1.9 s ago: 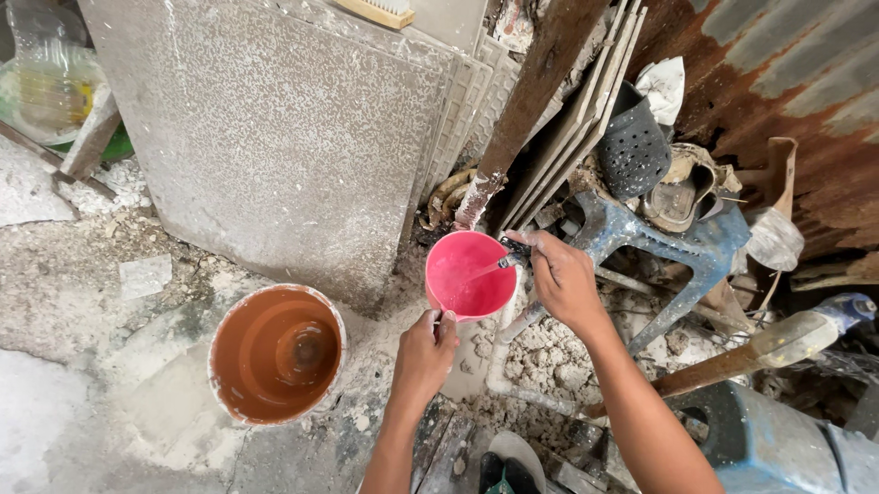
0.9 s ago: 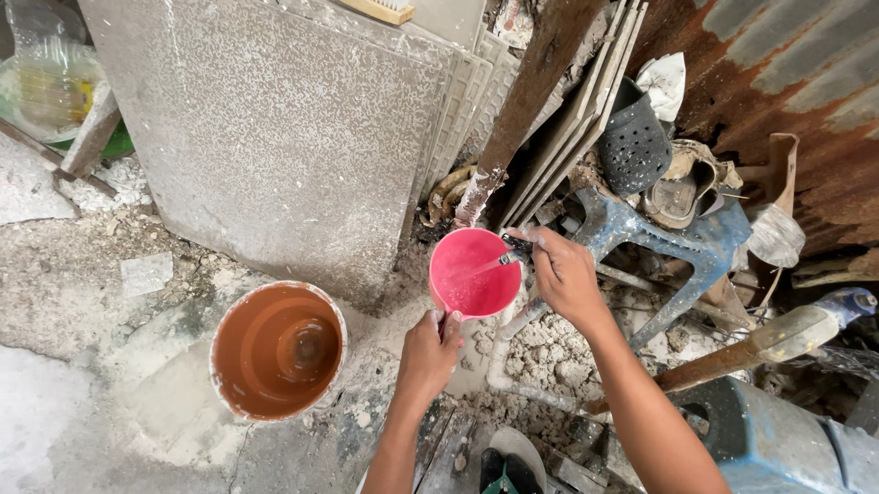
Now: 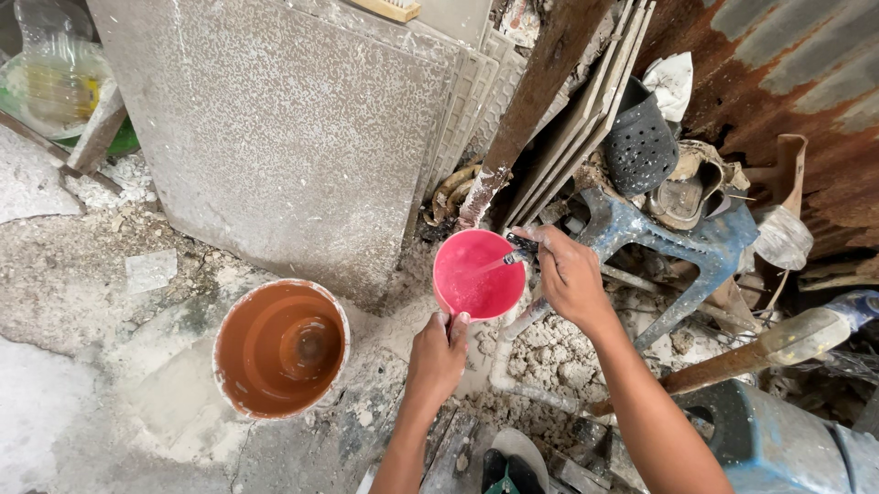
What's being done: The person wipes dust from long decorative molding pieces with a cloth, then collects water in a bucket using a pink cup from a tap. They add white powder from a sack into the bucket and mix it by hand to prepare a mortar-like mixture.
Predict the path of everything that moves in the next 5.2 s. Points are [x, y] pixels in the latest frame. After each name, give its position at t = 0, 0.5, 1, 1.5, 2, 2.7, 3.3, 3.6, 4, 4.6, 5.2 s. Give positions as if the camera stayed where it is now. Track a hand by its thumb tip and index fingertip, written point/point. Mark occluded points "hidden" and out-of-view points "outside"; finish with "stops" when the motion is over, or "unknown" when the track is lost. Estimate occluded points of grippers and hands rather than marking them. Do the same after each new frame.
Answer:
pink plastic cup with handle: [479, 274] [475, 276] [473, 276] [476, 275] [480, 276] [469, 284] [466, 284] [466, 283] [467, 284] [467, 281] [469, 289]

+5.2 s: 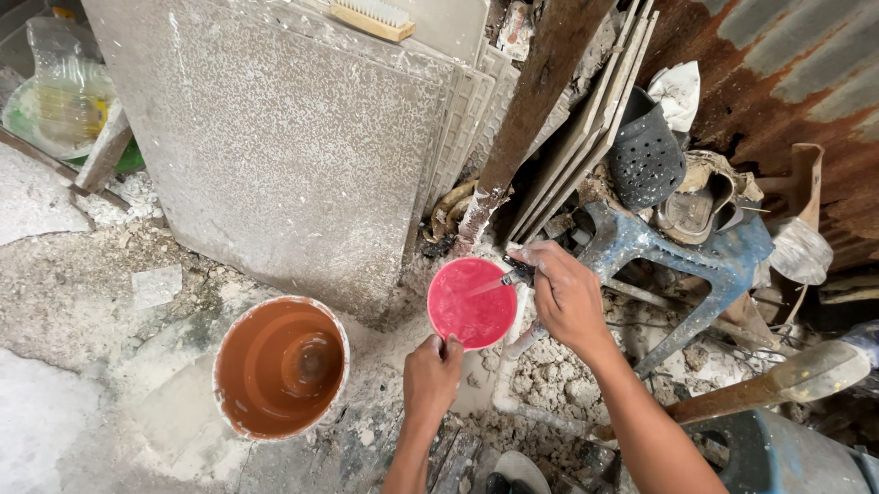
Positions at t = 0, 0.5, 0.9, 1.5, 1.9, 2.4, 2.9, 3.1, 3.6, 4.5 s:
pink plastic cup with handle: [472, 303] [474, 305] [472, 306] [470, 308] [445, 308] [297, 346] [255, 388] [248, 394] [161, 408] [429, 294]
left hand: [454, 337]/[455, 361] [455, 342]/[457, 363] [453, 342]/[453, 362] [452, 345]/[451, 367] [424, 348]/[418, 371] [293, 389]/[298, 416] [270, 421]/[264, 444] [264, 426]/[255, 453] [214, 437]/[199, 456] [415, 347]/[410, 356]
right hand: [547, 268]/[520, 253] [547, 269]/[519, 253] [546, 269]/[521, 254] [548, 271]/[519, 256] [557, 282]/[540, 300] [413, 387]/[394, 391] [347, 376]/[343, 374] [353, 373]/[347, 375] [359, 379]/[353, 381] [560, 296]/[548, 268]

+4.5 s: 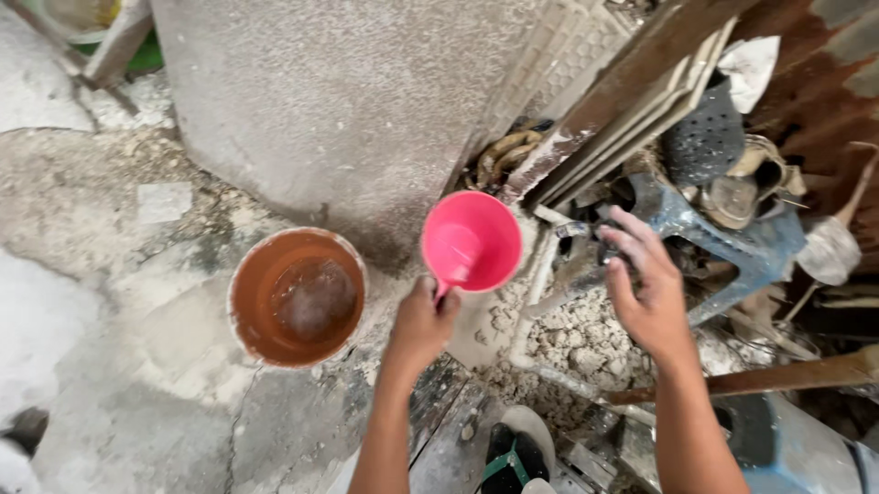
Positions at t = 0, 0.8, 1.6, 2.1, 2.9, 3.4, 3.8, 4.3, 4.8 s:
pink plastic cup with handle: [471, 243] [507, 249] [501, 250] [498, 247] [501, 253] [497, 257] [492, 265] [487, 269] [487, 271]
left hand: [452, 293]/[443, 302] [502, 300]/[491, 304] [499, 303]/[488, 304] [492, 301]/[485, 304] [488, 301]/[485, 311] [483, 301]/[482, 316] [477, 303]/[474, 318] [471, 307]/[468, 325] [471, 309]/[469, 327]
right hand: [616, 258]/[611, 229] [578, 217]/[585, 206] [603, 232]/[584, 206] [606, 231]/[585, 205] [606, 229]/[584, 204] [605, 229]/[583, 202] [606, 231]/[582, 205] [604, 227]/[584, 209] [603, 226]/[585, 213]

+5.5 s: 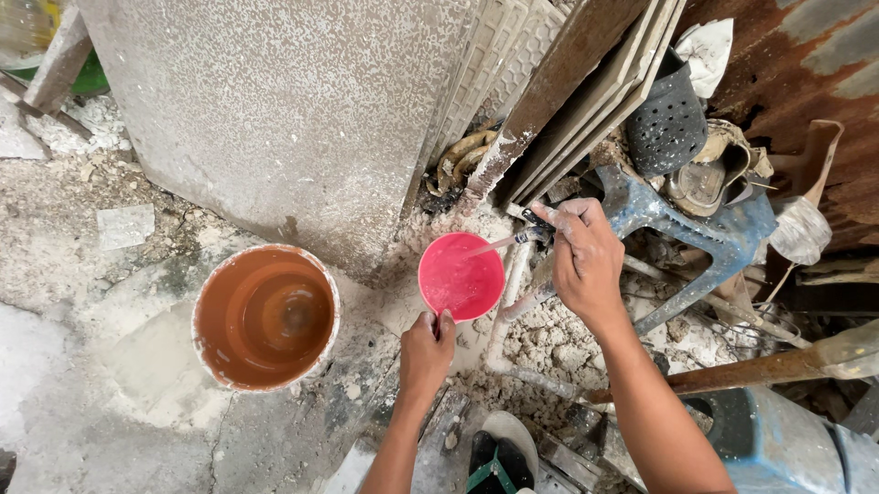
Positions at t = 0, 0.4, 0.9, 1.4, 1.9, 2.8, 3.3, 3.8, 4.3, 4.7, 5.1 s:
small metal tap handle: [536, 220] [536, 220] [536, 221] [536, 221] [537, 220] [539, 224] [540, 233] [542, 236] [542, 241] [540, 234] [536, 217]
right hand: [565, 226]/[543, 208] [565, 225]/[542, 209] [563, 225]/[542, 211] [567, 226]/[543, 210] [569, 226]/[542, 205] [568, 226]/[541, 210] [567, 230]/[539, 220] [562, 236]/[541, 238] [573, 258]/[555, 260] [532, 236]/[541, 219] [534, 223]/[548, 217]

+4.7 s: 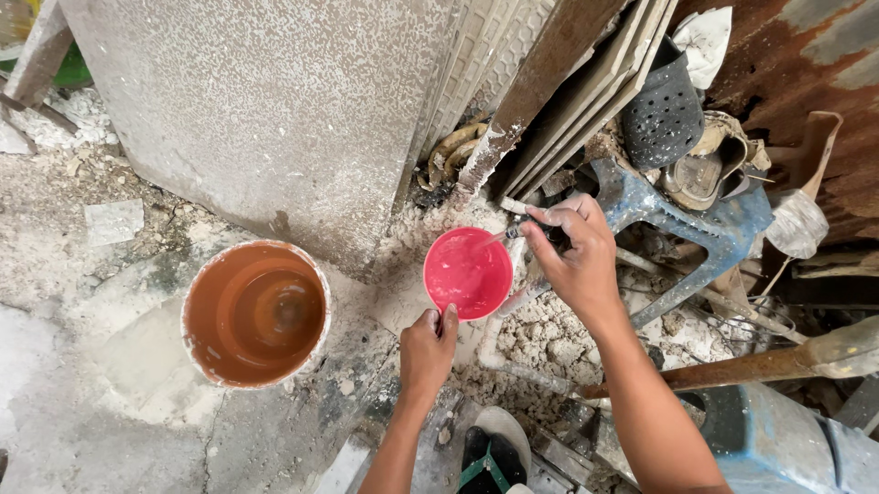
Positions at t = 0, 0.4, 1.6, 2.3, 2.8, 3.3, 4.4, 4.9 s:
pink plastic cup with handle: [468, 273] [468, 270] [457, 273] [275, 304] [160, 359] [173, 332] hidden hidden
left hand: [451, 309]/[447, 333] [453, 307]/[447, 329] [442, 312]/[436, 335] [284, 352]/[286, 372] [204, 390]/[196, 415] [237, 367]/[215, 371] unknown
right hand: [524, 229]/[533, 213] [526, 216]/[540, 210] [568, 240]/[554, 252] [467, 315]/[460, 327] [338, 332]/[344, 313] [355, 319]/[351, 302] [456, 331]/[438, 315] [300, 287]/[325, 294]

